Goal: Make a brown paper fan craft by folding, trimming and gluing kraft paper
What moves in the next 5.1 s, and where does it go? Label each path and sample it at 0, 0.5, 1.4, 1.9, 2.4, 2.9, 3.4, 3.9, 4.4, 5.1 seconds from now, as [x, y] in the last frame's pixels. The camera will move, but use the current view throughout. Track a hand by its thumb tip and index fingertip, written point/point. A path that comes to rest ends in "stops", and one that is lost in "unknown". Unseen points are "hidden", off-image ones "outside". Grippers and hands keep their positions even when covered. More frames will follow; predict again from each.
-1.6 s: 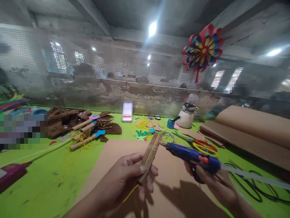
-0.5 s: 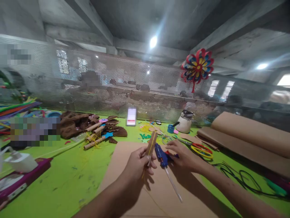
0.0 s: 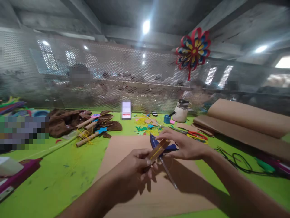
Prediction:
folded brown paper fan with yellow string: [154, 155] [160, 161] [158, 159] [158, 157] [156, 157] [154, 165] [156, 166] [158, 160] stops
left hand: [156, 166]/[161, 165] [154, 170]/[163, 168] [149, 163]/[162, 154] [149, 161]/[161, 155] [154, 161]/[162, 156] [161, 154]/[162, 156] [162, 163]/[162, 172] [163, 162]/[161, 169] stops
right hand: [166, 156]/[156, 142] [171, 162]/[163, 155] [172, 156]/[168, 153] [171, 141]/[165, 149] [165, 146]/[166, 152] [161, 152]/[164, 158] [161, 152]/[161, 156] [158, 160]/[156, 143] [163, 148]/[157, 145] [163, 148]/[158, 145]

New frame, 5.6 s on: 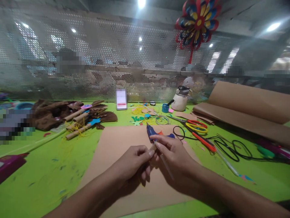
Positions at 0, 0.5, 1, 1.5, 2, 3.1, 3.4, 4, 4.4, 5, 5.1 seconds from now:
folded brown paper fan with yellow string: [150, 154] [149, 156] [149, 155] [148, 155] [147, 155] [148, 157] [147, 158] [150, 158] [150, 160] [152, 164] [152, 164]
left hand: [156, 150]/[154, 162] [154, 152]/[153, 163] [155, 153]/[156, 163] [155, 152]/[155, 161] [151, 150]/[157, 156] [151, 152]/[157, 156] [150, 156]/[157, 159] [152, 157]/[160, 159] [152, 157]/[160, 162] [156, 162]/[159, 170] [155, 162]/[160, 169]
right hand: [153, 145]/[148, 137] [152, 145]/[149, 138] [153, 146]/[148, 138] [155, 140]/[151, 138] [161, 133]/[155, 139] [159, 135]/[153, 138] [163, 141]/[159, 141] [168, 139]/[162, 138] [165, 138]/[164, 141] [160, 142]/[164, 143] [158, 144]/[163, 144]

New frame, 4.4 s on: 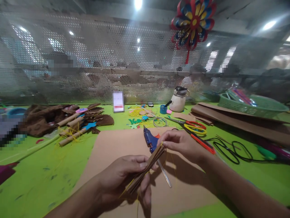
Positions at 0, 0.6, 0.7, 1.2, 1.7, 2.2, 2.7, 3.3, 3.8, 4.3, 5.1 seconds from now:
folded brown paper fan with yellow string: [146, 168] [147, 172] [147, 172] [139, 156] [141, 156] [145, 160] [146, 160] [147, 162] [146, 163] stops
left hand: [148, 165]/[156, 170] [151, 170]/[155, 179] [151, 170]/[156, 178] [143, 152]/[148, 154] [145, 153]/[149, 155] [148, 158]/[151, 161] [149, 158]/[151, 164] [150, 162]/[151, 168] [149, 157]/[152, 165] [149, 158]/[153, 170] [148, 159]/[151, 172]
right hand: [161, 144]/[160, 146] [156, 148]/[161, 148] [155, 150]/[159, 150] [155, 146]/[154, 146] [156, 147]/[150, 142] [155, 144]/[148, 137] [155, 144]/[148, 139] [153, 145]/[150, 135] [153, 147]/[150, 137] [153, 147]/[149, 138] [156, 152]/[151, 147]

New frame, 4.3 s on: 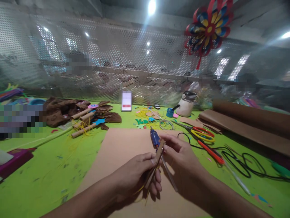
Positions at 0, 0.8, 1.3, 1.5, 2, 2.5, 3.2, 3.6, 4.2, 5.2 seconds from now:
folded brown paper fan with yellow string: [154, 164] [153, 164] [156, 166] [156, 167] [149, 156] [142, 150] [137, 147] [137, 146] [140, 149] [140, 149]
blue hot glue gun: [155, 139] [155, 139] [155, 139] [155, 139] [155, 139] [155, 139] [157, 141] [168, 135] [169, 134] [171, 134]
left hand: [158, 158]/[161, 170] [157, 159]/[160, 171] [160, 163]/[161, 175] [159, 161]/[164, 171] [155, 152]/[161, 147] [147, 146]/[150, 150] [141, 143]/[144, 146] [140, 143]/[143, 145] [145, 145]/[147, 149] [143, 145]/[146, 150]
right hand: [161, 147]/[157, 138] [165, 153]/[160, 147] [165, 143]/[163, 146] [164, 145]/[162, 149] [154, 159]/[149, 165] [154, 169]/[148, 170] [165, 145]/[157, 140] [172, 141]/[168, 147] [172, 140]/[171, 148] [173, 140]/[174, 150]

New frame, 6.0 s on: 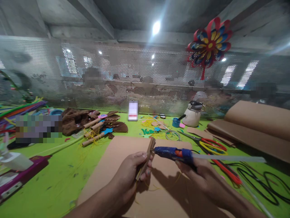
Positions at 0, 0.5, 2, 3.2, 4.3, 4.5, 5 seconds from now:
folded brown paper fan with yellow string: [146, 160] [148, 161] [147, 159] [146, 159] [147, 158] [147, 158] [159, 163]
blue hot glue gun: [175, 154] [179, 147] [180, 144] [182, 143] [170, 149] [168, 150] [167, 148]
left hand: [150, 156]/[152, 160] [151, 157]/[153, 161] [150, 156]/[153, 161] [149, 155]/[153, 159] [150, 154]/[153, 161] [150, 154]/[153, 160] [164, 165]/[161, 178]
right hand: [178, 161]/[179, 170] [180, 153]/[179, 159] [181, 152]/[179, 157] [181, 150]/[178, 154] unknown

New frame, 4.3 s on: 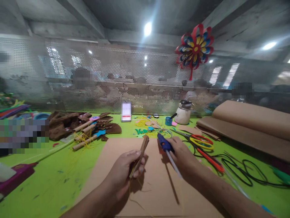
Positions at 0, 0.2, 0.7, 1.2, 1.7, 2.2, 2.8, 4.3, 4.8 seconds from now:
folded brown paper fan with yellow string: [140, 157] [140, 157] [151, 161] [151, 165] [150, 167] [150, 165] [151, 165] [149, 164] [152, 170]
left hand: [143, 153]/[146, 159] [142, 153]/[146, 158] [156, 161]/[153, 174] [157, 166]/[154, 176] [156, 165]/[152, 178] [154, 167]/[152, 176] [155, 169]/[153, 177] [151, 169]/[157, 165] [158, 170]/[159, 175]

